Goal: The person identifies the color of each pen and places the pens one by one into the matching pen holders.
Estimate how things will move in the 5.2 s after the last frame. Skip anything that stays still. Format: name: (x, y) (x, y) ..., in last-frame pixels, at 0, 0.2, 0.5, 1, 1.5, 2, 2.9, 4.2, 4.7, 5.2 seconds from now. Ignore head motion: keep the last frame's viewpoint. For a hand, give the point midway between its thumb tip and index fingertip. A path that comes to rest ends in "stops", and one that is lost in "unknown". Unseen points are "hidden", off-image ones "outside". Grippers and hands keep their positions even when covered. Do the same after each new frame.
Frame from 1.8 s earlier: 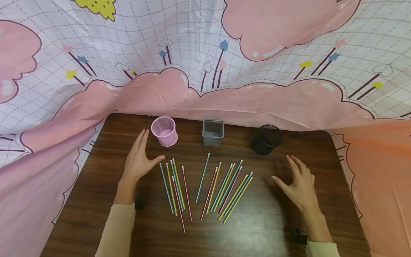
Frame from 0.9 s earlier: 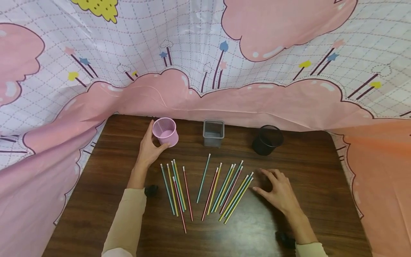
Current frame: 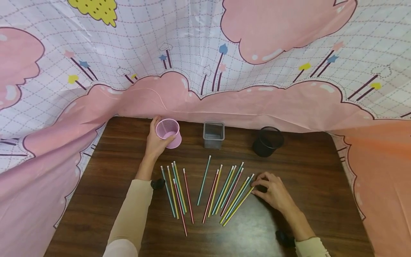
yellow pencil: (240, 205) (240, 204) (239, 204) (240, 199) (241, 196) (241, 182) (222, 149) (194, 119) (186, 121) (178, 125)
right hand: (254, 189) (255, 190) (255, 192) (258, 189) (260, 184) (257, 172) (240, 134) (211, 107) (199, 111) (199, 111)

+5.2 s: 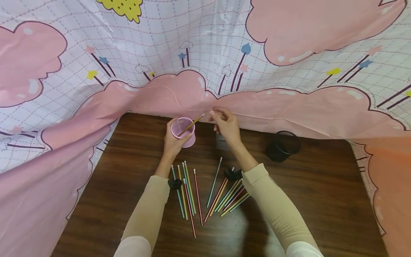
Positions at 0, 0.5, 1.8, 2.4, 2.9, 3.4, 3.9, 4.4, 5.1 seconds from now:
yellow pencil: (234, 204) (234, 204) (234, 204) (234, 204) (234, 204) (234, 204) (234, 204) (243, 203) (242, 202)
right hand: (214, 111) (230, 121) (245, 143) (253, 152) (258, 161) (261, 168) (258, 177) (257, 184) (257, 187)

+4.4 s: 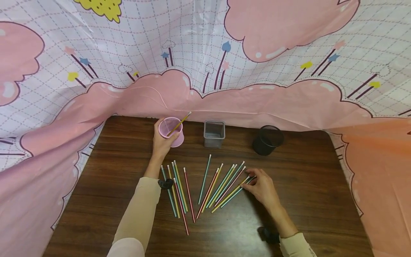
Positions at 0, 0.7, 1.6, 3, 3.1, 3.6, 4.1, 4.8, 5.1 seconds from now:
yellow pencil: (231, 195) (229, 194) (226, 192) (230, 174) (229, 171) (217, 151) (209, 140) (202, 127) (199, 123)
right hand: (245, 178) (245, 181) (247, 181) (248, 152) (246, 149) (236, 131) (230, 122) (223, 111) (220, 108)

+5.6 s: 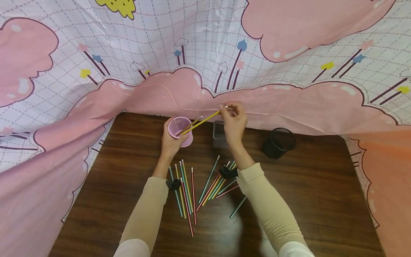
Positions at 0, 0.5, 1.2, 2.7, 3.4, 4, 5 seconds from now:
yellow pencil: (204, 121) (196, 123) (190, 128) stops
right hand: (225, 106) (215, 108) (224, 116) (250, 135) (246, 149) (239, 157) (239, 158)

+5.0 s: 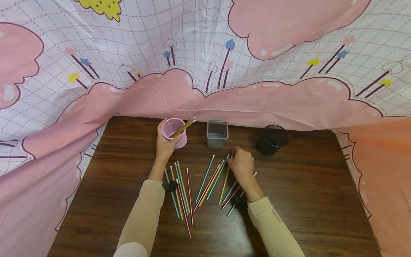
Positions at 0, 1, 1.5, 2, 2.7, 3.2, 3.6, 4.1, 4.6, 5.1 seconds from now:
yellow pencil: (225, 181) (226, 177) (224, 167) (217, 156) (202, 133) (195, 121) (193, 120) (189, 122) (179, 123) (179, 123)
right hand: (234, 157) (232, 153) (233, 141) (228, 131) (218, 110) (213, 103) (210, 102) (205, 103) (208, 111) (218, 135)

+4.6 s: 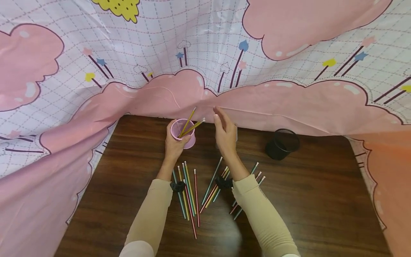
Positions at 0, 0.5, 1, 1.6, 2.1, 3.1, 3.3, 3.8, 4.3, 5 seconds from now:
yellow pencil: (216, 188) (216, 188) (216, 188) (216, 188) (221, 188) (222, 190) (223, 191) (234, 195) (240, 195) (238, 191)
right hand: (218, 112) (228, 136) (232, 154) (228, 163) (229, 168) (229, 171) (229, 171) (231, 167) (234, 165) (234, 161)

